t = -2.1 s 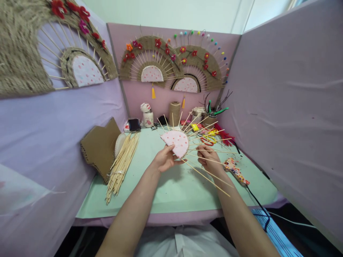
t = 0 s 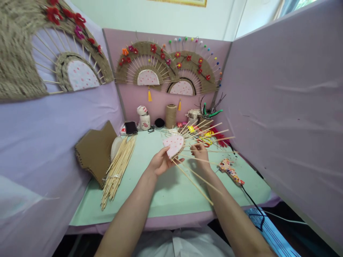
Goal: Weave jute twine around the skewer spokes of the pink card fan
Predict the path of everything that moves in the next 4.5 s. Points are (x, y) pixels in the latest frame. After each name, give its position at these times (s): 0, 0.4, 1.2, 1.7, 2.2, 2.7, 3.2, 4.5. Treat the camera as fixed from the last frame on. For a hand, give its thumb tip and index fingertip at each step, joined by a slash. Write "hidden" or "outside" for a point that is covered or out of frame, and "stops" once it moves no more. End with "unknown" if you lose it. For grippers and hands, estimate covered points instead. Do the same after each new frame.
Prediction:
pink card fan with skewer spokes: (176, 145) (170, 141) (169, 140) (170, 140) (172, 141) (175, 143) (174, 141) (178, 147)
loose jute twine strand: (192, 148) (185, 151) (179, 152) (179, 152) (183, 148) (186, 146) (183, 140) (184, 133)
left hand: (170, 147)/(177, 144) (167, 144)/(170, 140) (167, 144)/(172, 142) (169, 144)/(173, 142) (170, 146)/(174, 143) (172, 147)/(177, 144) (169, 145)/(174, 142) (137, 128)/(136, 129)
right hand: (192, 144)/(194, 146) (184, 150)/(185, 151) (177, 154)/(178, 153) (178, 152)/(179, 152) (183, 147)/(184, 147) (186, 144)/(185, 147) (182, 140)/(185, 141) (185, 144)/(185, 148)

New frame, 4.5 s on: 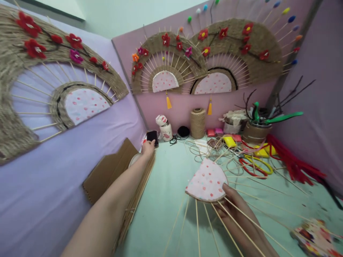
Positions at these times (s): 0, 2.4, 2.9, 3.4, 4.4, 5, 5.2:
pink card fan with skewer spokes: (207, 184) (206, 186) (222, 181) (233, 178) (208, 191) (208, 198) (198, 194)
loose jute twine strand: (219, 151) (219, 151) (204, 152) (204, 151) (204, 167) stops
left hand: (157, 141)/(156, 141) (155, 137)/(150, 140) (198, 161)/(197, 157) (206, 168)/(210, 157) (207, 211)/(207, 186) (213, 223)/(216, 208) (206, 207)/(203, 192)
right hand: (219, 184)/(218, 188) (216, 186)/(210, 184) (232, 185)/(227, 176) (244, 181)/(237, 177) (221, 191)/(217, 190) (223, 188)/(220, 193) (225, 195)/(218, 197)

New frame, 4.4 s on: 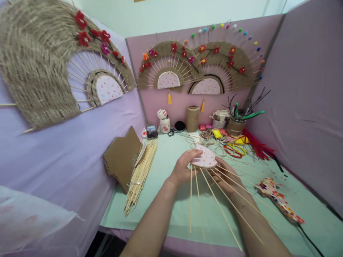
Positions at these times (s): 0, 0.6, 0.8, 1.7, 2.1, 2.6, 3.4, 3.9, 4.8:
pink card fan with skewer spokes: (204, 158) (203, 163) (198, 158) (180, 148) (177, 148) (177, 149) (177, 148) (173, 145) (174, 145)
loose jute twine strand: (202, 141) (202, 141) (202, 141) (199, 157) (196, 156) (214, 164) (222, 147) (217, 148) (212, 154)
left hand: (204, 169)/(204, 153) (208, 175)/(210, 164) (203, 166)/(202, 155) (180, 149)/(178, 146) (177, 150)/(173, 148) (177, 149)/(172, 148) (177, 148)/(173, 147) (167, 146)/(168, 144) (162, 144)/(165, 143)
right hand: (213, 158)/(209, 160) (213, 157)/(211, 162) (216, 158)/(211, 162) (200, 160)/(200, 163) (196, 157)/(196, 161) (220, 176)/(221, 164) (245, 144)/(239, 142) (229, 149)/(225, 149) (211, 154)/(213, 155)

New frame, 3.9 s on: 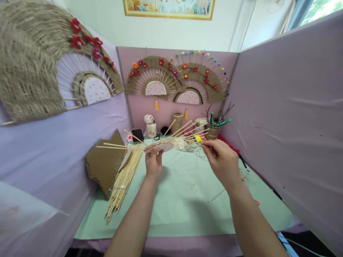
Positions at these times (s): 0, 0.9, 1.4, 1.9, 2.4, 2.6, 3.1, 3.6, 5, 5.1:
loose jute twine strand: (196, 146) (194, 154) (200, 144) (197, 142) (198, 143) (196, 146) (195, 146) (197, 145) (192, 156) (191, 156)
right hand: (204, 146)/(202, 146) (192, 154)/(194, 155) (216, 144)/(216, 143) (213, 118)/(212, 117) (212, 132)/(211, 133) (207, 138)/(206, 139) (210, 133)/(208, 134) (211, 131)/(209, 132) (202, 160)/(197, 154) (198, 160)/(194, 155)

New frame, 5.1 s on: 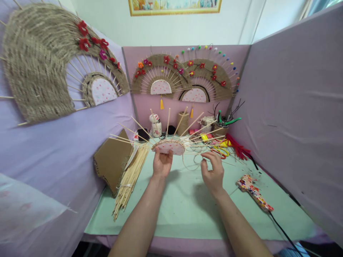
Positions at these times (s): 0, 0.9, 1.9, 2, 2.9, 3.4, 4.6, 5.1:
loose jute twine strand: (198, 156) (189, 158) (186, 160) (186, 160) (198, 158) (192, 161) (208, 160) (223, 155)
left hand: (157, 145)/(161, 144) (159, 145)/(163, 145) (157, 144)/(162, 143) (158, 144)/(163, 144) (147, 144)/(154, 143) (149, 145)/(157, 144) stops
right hand: (205, 161)/(201, 155) (190, 163)/(183, 163) (186, 158)/(183, 158) (188, 156)/(183, 157) (212, 153)/(215, 153) (196, 159)/(196, 156) (227, 154)/(227, 154) (231, 137)/(229, 136)

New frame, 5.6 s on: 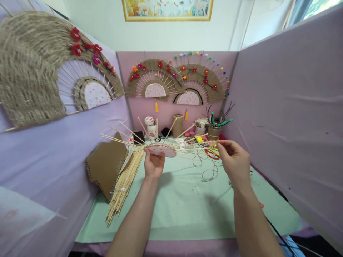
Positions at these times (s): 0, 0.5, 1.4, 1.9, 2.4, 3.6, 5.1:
pink card fan with skewer spokes: (160, 150) (159, 149) (159, 148) (162, 149) (161, 149) (166, 150) (169, 151)
loose jute twine strand: (206, 161) (202, 162) (195, 165) (196, 165) (207, 164) (195, 167) (201, 165)
left hand: (146, 147)/(151, 147) (145, 147)/(150, 147) (143, 147)/(149, 147) (146, 149)/(152, 147) (145, 148)/(152, 147) (150, 150)/(157, 149) (158, 149)/(162, 147)
right hand: (217, 144)/(217, 143) (208, 158)/(207, 158) (191, 175)/(190, 177) (193, 175)/(191, 177) (221, 157)/(216, 155) (185, 174)/(182, 176) (182, 160)/(184, 153)

